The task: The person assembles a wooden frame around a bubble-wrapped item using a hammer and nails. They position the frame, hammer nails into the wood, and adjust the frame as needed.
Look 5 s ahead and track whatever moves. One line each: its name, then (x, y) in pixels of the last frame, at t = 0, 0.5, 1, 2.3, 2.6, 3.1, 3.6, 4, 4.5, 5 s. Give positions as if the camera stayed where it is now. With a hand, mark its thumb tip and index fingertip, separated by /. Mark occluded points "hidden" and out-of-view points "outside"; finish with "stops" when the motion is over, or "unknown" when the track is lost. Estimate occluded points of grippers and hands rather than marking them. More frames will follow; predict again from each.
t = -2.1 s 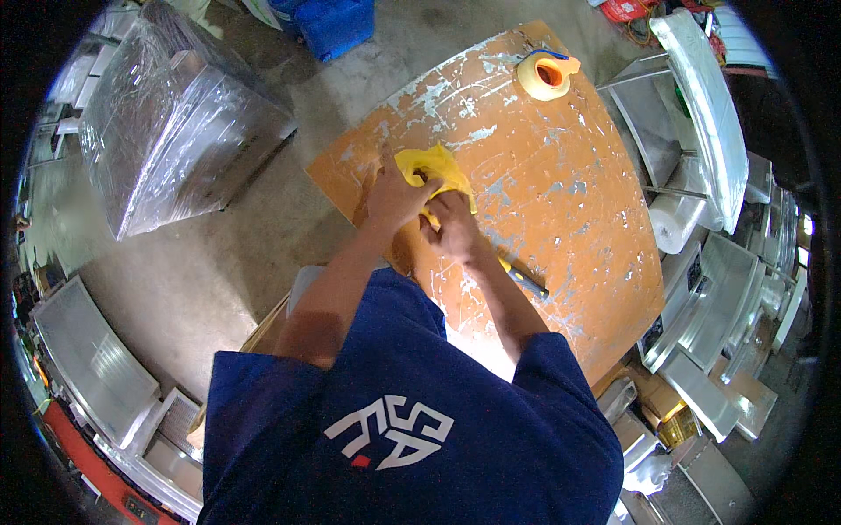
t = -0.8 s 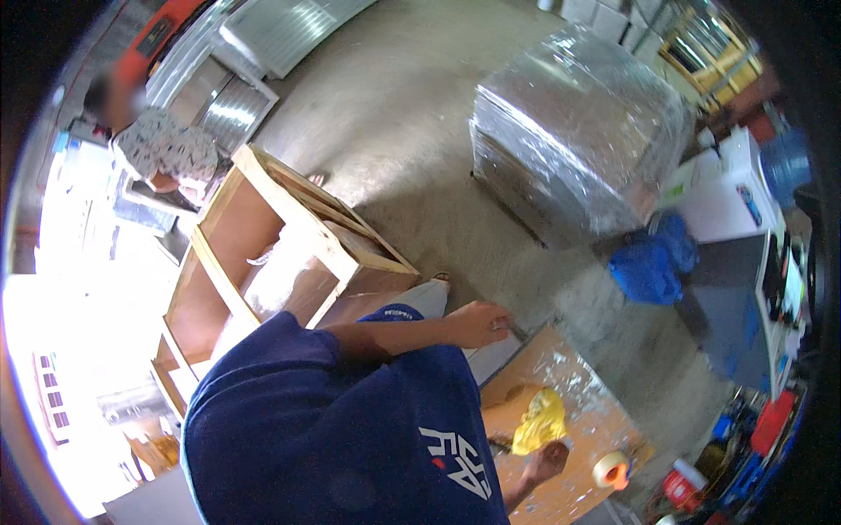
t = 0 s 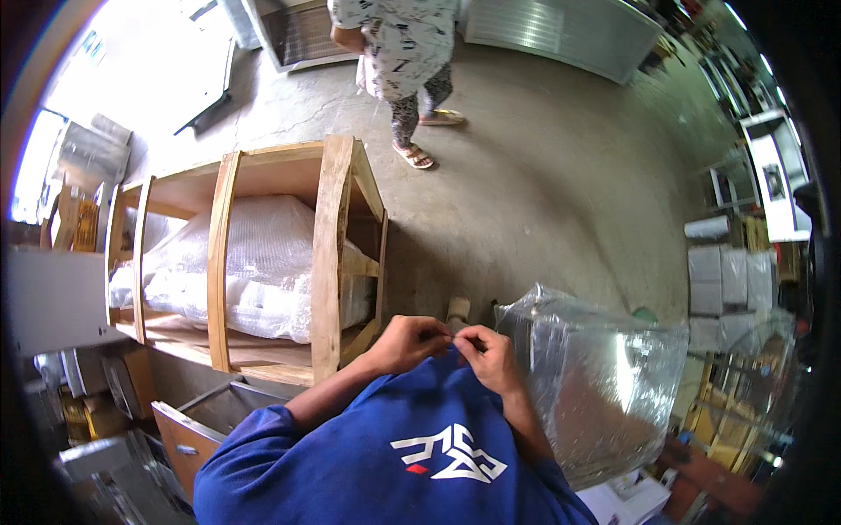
yellow-handled hammer: (298, 503) (298, 503) (298, 503) (298, 503) (298, 503) (298, 503) (298, 503) (298, 503) (290, 493) (432, 108)
small metal nail: (453, 337) hidden hidden hidden hidden hidden (357, 489) hidden hidden hidden
left hand: (446, 342)/(447, 338) (312, 173)/(308, 175) (320, 183)/(315, 193) (308, 309)/(300, 311) (362, 442)/(363, 442) (383, 485)/(384, 486) (360, 488)/(354, 493) (391, 487)/(394, 482) (377, 504)/(374, 503) (305, 193)/(308, 194)
right hand: (457, 341)/(458, 339) (439, 179)/(439, 186) (358, 143)/(357, 149) (345, 125)/(346, 122) (341, 117)/(345, 111) (293, 380)/(289, 379) (355, 489)/(357, 481) (288, 484)/(291, 502) (309, 500)/(303, 497) (418, 115)/(425, 120)

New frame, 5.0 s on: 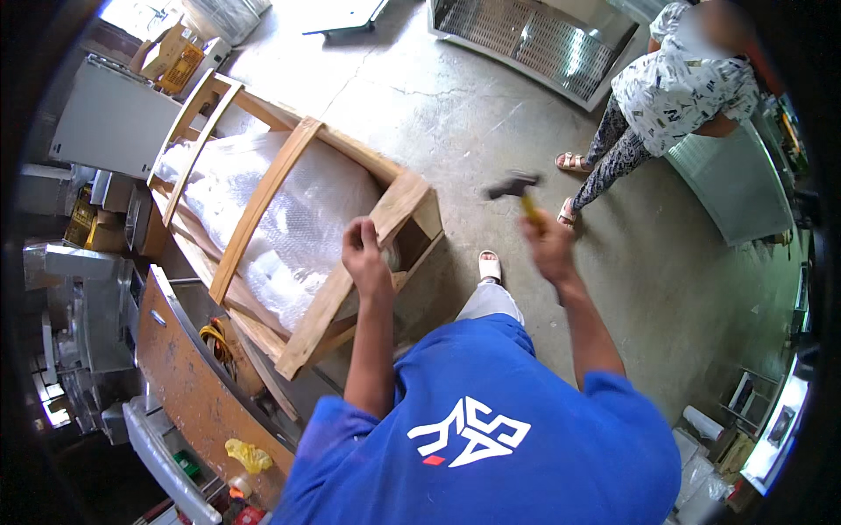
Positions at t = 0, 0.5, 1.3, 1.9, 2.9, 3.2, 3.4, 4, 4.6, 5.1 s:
yellow-handled hammer: (536, 223) (615, 284) (549, 192) (457, 170) (472, 183) stops
small metal nail: hidden hidden (408, 200) (418, 173) (432, 182) (433, 184) (432, 188) hidden hidden hidden
left hand: (365, 222)/(368, 221) (393, 190)/(391, 191) (410, 198)/(405, 196) (426, 181)/(419, 173) (437, 188)/(432, 184) (439, 188)/(435, 187) (437, 192)/(430, 189) (409, 200)/(403, 211) (411, 194)/(406, 203) (414, 197)/(409, 206)
right hand: (519, 219)/(524, 222) (609, 273)/(606, 289) (536, 197)/(541, 203) (460, 182)/(457, 168) (474, 191)/(471, 177) (475, 196)/(472, 180) stops

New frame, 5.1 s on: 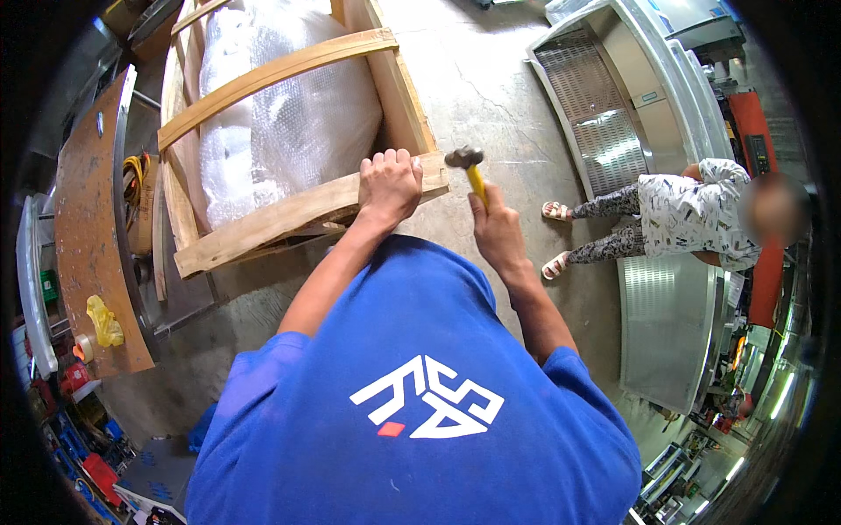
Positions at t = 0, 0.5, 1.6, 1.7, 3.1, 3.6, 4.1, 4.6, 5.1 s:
yellow-handled hammer: (480, 190) (485, 179) (495, 242) (496, 241) (448, 340) (434, 324) (490, 312) (481, 266) (469, 262)
left hand: (416, 163)/(403, 168) (413, 162)/(400, 165) (431, 173)/(401, 177) (430, 173)/(400, 177) (141, 334)/(143, 335) (265, 173)/(268, 164) (418, 161)/(413, 158) stops
right hand: (474, 197)/(482, 189) (472, 181)/(481, 174) (486, 228)/(488, 228) (487, 230)/(488, 230) (441, 320)/(440, 331) (432, 315)/(428, 321) (490, 297)/(484, 300) (478, 255)/(477, 252) (466, 252)/(468, 247)

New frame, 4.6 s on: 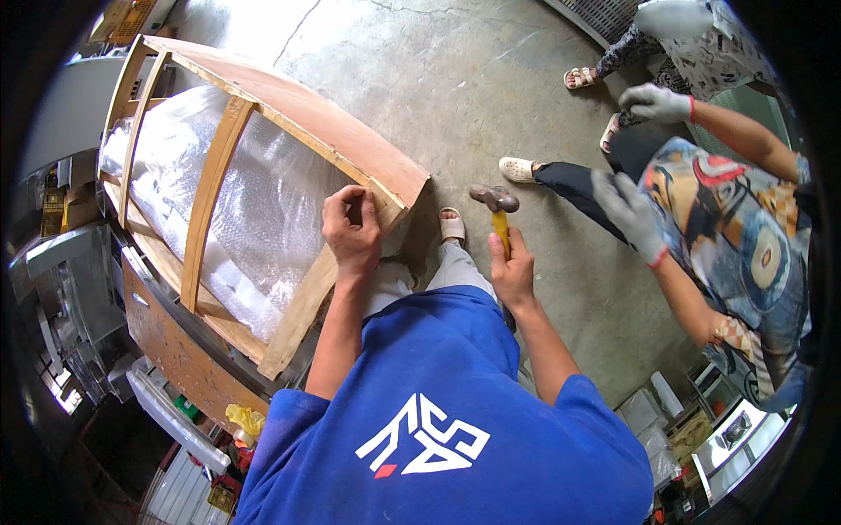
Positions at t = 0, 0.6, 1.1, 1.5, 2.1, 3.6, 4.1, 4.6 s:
yellow-handled hammer: (503, 241) (487, 249) (452, 216) (430, 198) (431, 191) (434, 195) (440, 186) (428, 192)
small metal nail: (365, 194) (367, 194) (378, 185) (383, 181) (384, 178) (388, 175) (387, 173) hidden
left hand: (367, 196)/(360, 193) (367, 195)/(360, 192) (381, 190)/(372, 181) (387, 188)/(381, 180) (387, 184)/(385, 180) (389, 182)/(389, 180) (388, 176)/(373, 175) (386, 175)/(374, 175)
right hand: (493, 235)/(495, 225) (475, 244)/(480, 228) (442, 225)/(446, 194) (425, 213)/(424, 180) (426, 205)/(425, 171) (428, 208)/(433, 178) (424, 205)/(426, 171) (424, 203)/(424, 170)

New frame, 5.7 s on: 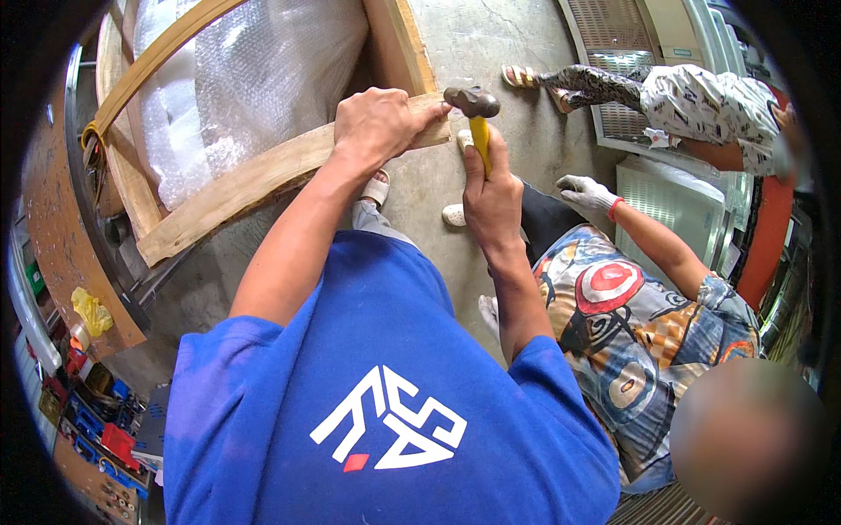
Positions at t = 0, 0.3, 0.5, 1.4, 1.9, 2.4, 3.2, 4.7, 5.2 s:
yellow-handled hammer: (482, 146) (479, 146) (499, 152) (525, 167) (480, 152) (477, 132) (537, 139) hidden (336, 252)
left hand: (451, 111)/(397, 114) (452, 110)/(398, 115) (453, 108)/(399, 113) (459, 153)/(394, 113) (454, 151)/(394, 115) (449, 150)/(393, 112) (444, 158)/(392, 116) (104, 321)/(103, 322) (115, 297)/(117, 296)
right hand: (472, 151)/(491, 125) (470, 152)/(488, 124) (474, 151)/(495, 124) (489, 160)/(515, 135) (477, 156)/(498, 131) (473, 146)/(494, 122) (508, 139)/(529, 126) (347, 204)/(362, 201) (322, 253)/(335, 254)

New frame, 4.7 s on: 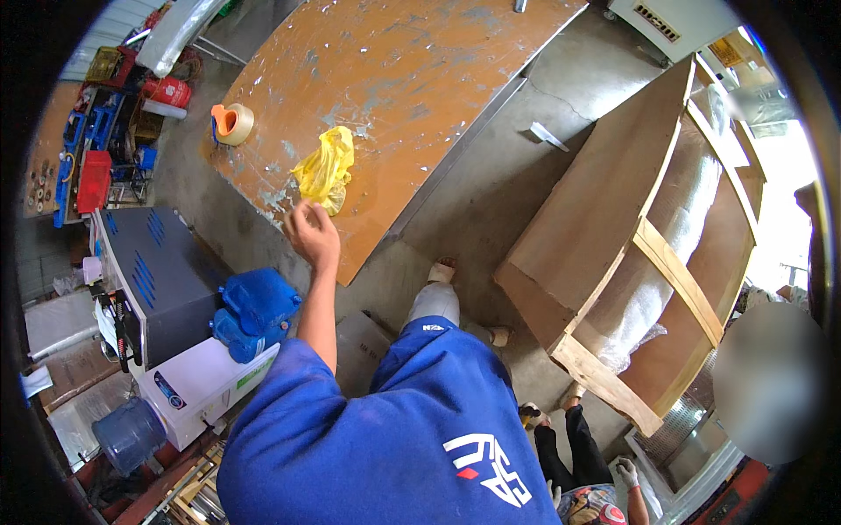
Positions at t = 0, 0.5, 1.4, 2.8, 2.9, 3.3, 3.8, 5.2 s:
yellow-handled hammer: hidden (524, 407) (481, 414) (547, 453) (553, 452) (566, 454) (579, 453) (640, 449)
yellow plastic bag: (325, 169) (327, 173) (353, 189) stops
left hand: (315, 201)/(309, 197) (322, 184)/(322, 183) (290, 137)/(287, 141) (646, 409)/(653, 409) (643, 411)/(651, 412) (639, 414)/(644, 413) (645, 411)/(647, 407) (645, 423)/(646, 418)
right hand: (559, 393)/(558, 394) (519, 401)/(516, 404) (483, 406)/(480, 410) (559, 446)/(549, 445) (564, 445)/(554, 444) (577, 447)/(570, 445) (590, 446)/(582, 443) (639, 451)/(643, 444)

